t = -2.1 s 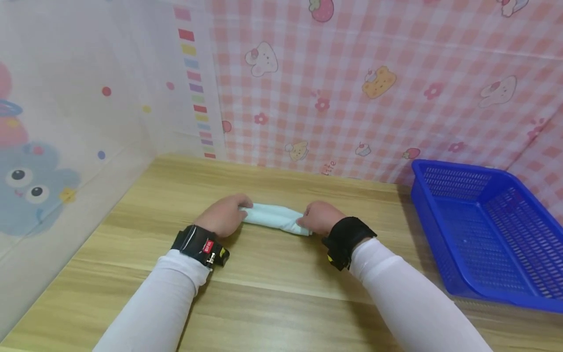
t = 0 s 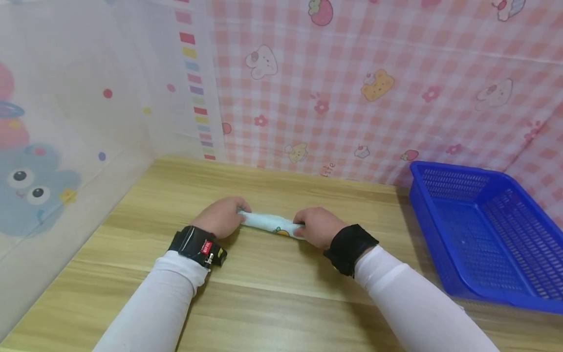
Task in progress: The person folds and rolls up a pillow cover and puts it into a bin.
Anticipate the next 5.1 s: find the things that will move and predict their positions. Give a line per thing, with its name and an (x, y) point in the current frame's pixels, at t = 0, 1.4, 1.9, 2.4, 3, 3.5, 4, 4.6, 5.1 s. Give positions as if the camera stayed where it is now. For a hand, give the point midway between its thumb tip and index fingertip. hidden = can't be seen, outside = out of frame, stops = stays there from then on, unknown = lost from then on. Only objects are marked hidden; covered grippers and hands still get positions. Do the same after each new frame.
left hand: (248, 214) (247, 207) (248, 213) (248, 209) (248, 212) (249, 211) (258, 215) (264, 223) (271, 218)

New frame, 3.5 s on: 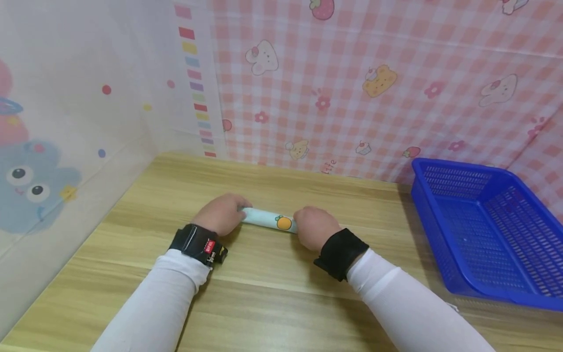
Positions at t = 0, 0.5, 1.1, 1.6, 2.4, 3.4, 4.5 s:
light blue pillow cover: (272, 221) (274, 221) (277, 223) (281, 223) (285, 223) (300, 221) (345, 203)
left hand: (250, 209) (258, 212) (265, 220) (272, 216) (266, 217) (294, 219) (297, 206)
right hand: (298, 227) (299, 228) (299, 228) (299, 229) (301, 228) (301, 222) (346, 208)

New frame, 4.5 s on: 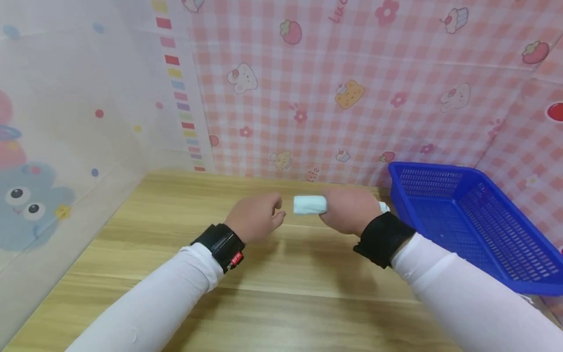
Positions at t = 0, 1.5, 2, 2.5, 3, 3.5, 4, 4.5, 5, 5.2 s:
light blue pillow cover: (324, 205) hidden hidden (414, 228) stops
blue plastic basket: (467, 227) (467, 227) (456, 226) (446, 225) stops
left hand: (281, 211) (242, 204) stops

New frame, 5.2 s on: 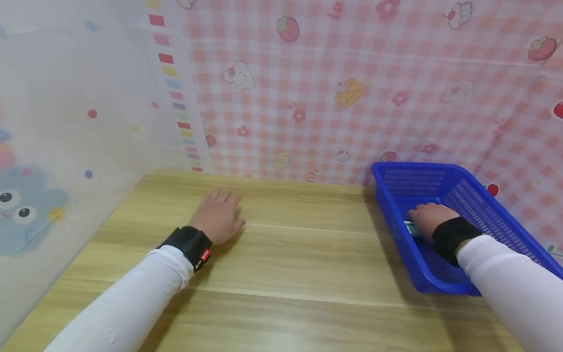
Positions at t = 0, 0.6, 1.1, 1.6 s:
light blue pillow cover: (413, 229) (413, 230) (454, 212) (453, 211)

